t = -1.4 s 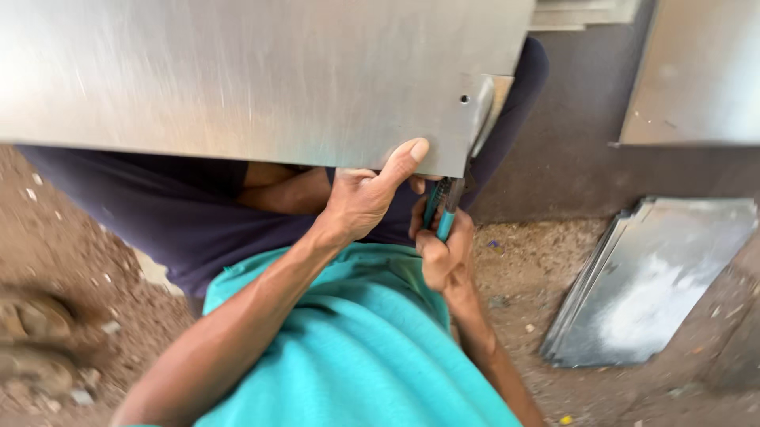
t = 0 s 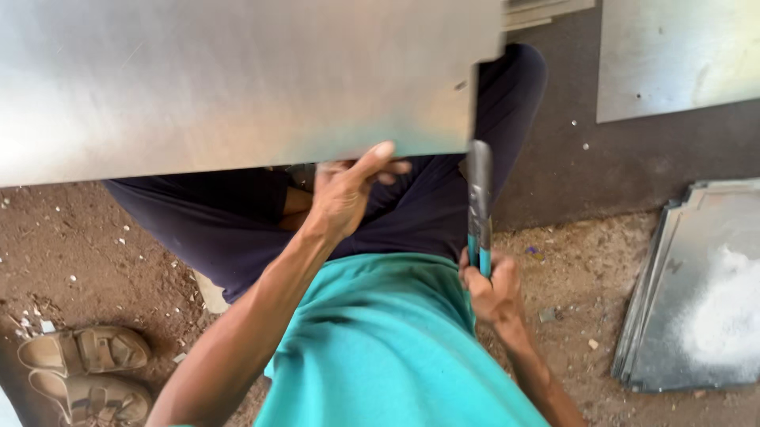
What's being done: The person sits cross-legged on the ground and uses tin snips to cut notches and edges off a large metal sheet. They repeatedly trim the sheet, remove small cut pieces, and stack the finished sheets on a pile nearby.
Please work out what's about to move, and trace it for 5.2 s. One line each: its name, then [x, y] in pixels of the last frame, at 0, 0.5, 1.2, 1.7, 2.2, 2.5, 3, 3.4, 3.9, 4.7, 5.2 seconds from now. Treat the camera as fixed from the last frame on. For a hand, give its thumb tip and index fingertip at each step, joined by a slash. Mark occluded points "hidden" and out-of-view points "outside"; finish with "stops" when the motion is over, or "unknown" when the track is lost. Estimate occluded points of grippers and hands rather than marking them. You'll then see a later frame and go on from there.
large metal sheet: [249, 81] [300, 77] [277, 94] [283, 133] [273, 135] [280, 128] [314, 123] [276, 122] [280, 121] [304, 124] [290, 115]
teal-handled tin snips: [479, 211] [460, 168] [453, 190] [444, 189] [422, 181] [405, 180] [473, 200] [474, 193] [462, 182] [495, 188] [459, 174]
left hand: [391, 137]/[397, 134] [460, 109]/[462, 111] [428, 119]/[431, 120] [325, 207]/[320, 189] [310, 205]/[305, 186] [323, 205]/[319, 187] [340, 204]/[344, 189] [412, 142]/[427, 139] [416, 130]/[429, 123] [411, 136]/[423, 131] [420, 126]/[432, 121]
right hand: [475, 263]/[466, 260] [416, 231]/[407, 201] [427, 257]/[415, 236] [492, 233]/[468, 212] [469, 211]/[470, 204] [457, 215]/[459, 208] [514, 253]/[497, 241] [453, 271]/[441, 246] [448, 251]/[441, 242] [496, 259]/[489, 245] [435, 242]/[432, 234]

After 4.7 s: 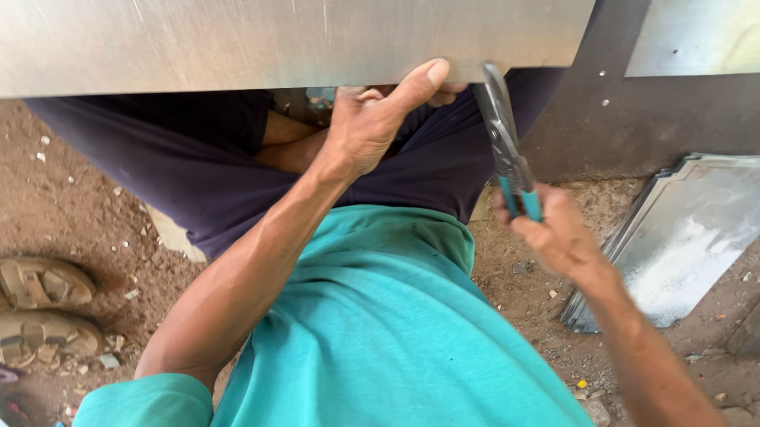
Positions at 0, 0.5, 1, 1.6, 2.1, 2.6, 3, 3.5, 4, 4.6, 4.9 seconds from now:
large metal sheet: [291, 43] [274, 25] [291, 32] [271, 32] [270, 22] [263, 35] [239, 54] [229, 58] [224, 56] [200, 65] [222, 56]
teal-handled tin snips: [508, 148] [474, 128] [518, 128] [467, 128] [472, 169] [458, 164] [466, 154] [409, 133] [412, 104] [416, 109] [455, 107]
left hand: [440, 78]/[448, 71] [453, 66]/[462, 59] [446, 67]/[458, 63] [468, 63]/[467, 50] [515, 65]/[497, 60] [487, 88]/[486, 75] [191, 105]/[211, 120] [235, 80]/[275, 80] [230, 81]/[262, 68] [398, 46]/[406, 48] [367, 24]/[370, 18]
right hand: [501, 228]/[492, 211] [439, 207]/[434, 196] [541, 205]/[529, 193] [418, 222]/[412, 200] [463, 226]/[462, 217] [454, 226]/[451, 218] [465, 220]/[464, 214] [442, 202]/[423, 179] [460, 169]/[451, 159] [376, 207]/[372, 191] [460, 155]/[477, 135]

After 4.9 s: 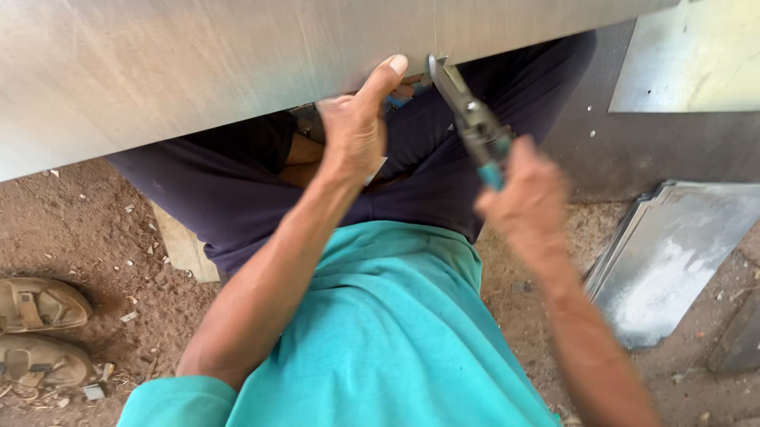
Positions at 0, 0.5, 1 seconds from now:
teal-handled tin snips: [471, 122] [497, 111] [458, 118]
left hand: [409, 41]/[407, 37] [436, 98]/[418, 55] outside
right hand: [474, 166]/[490, 149] [485, 181]/[482, 178] [480, 192]/[476, 187]

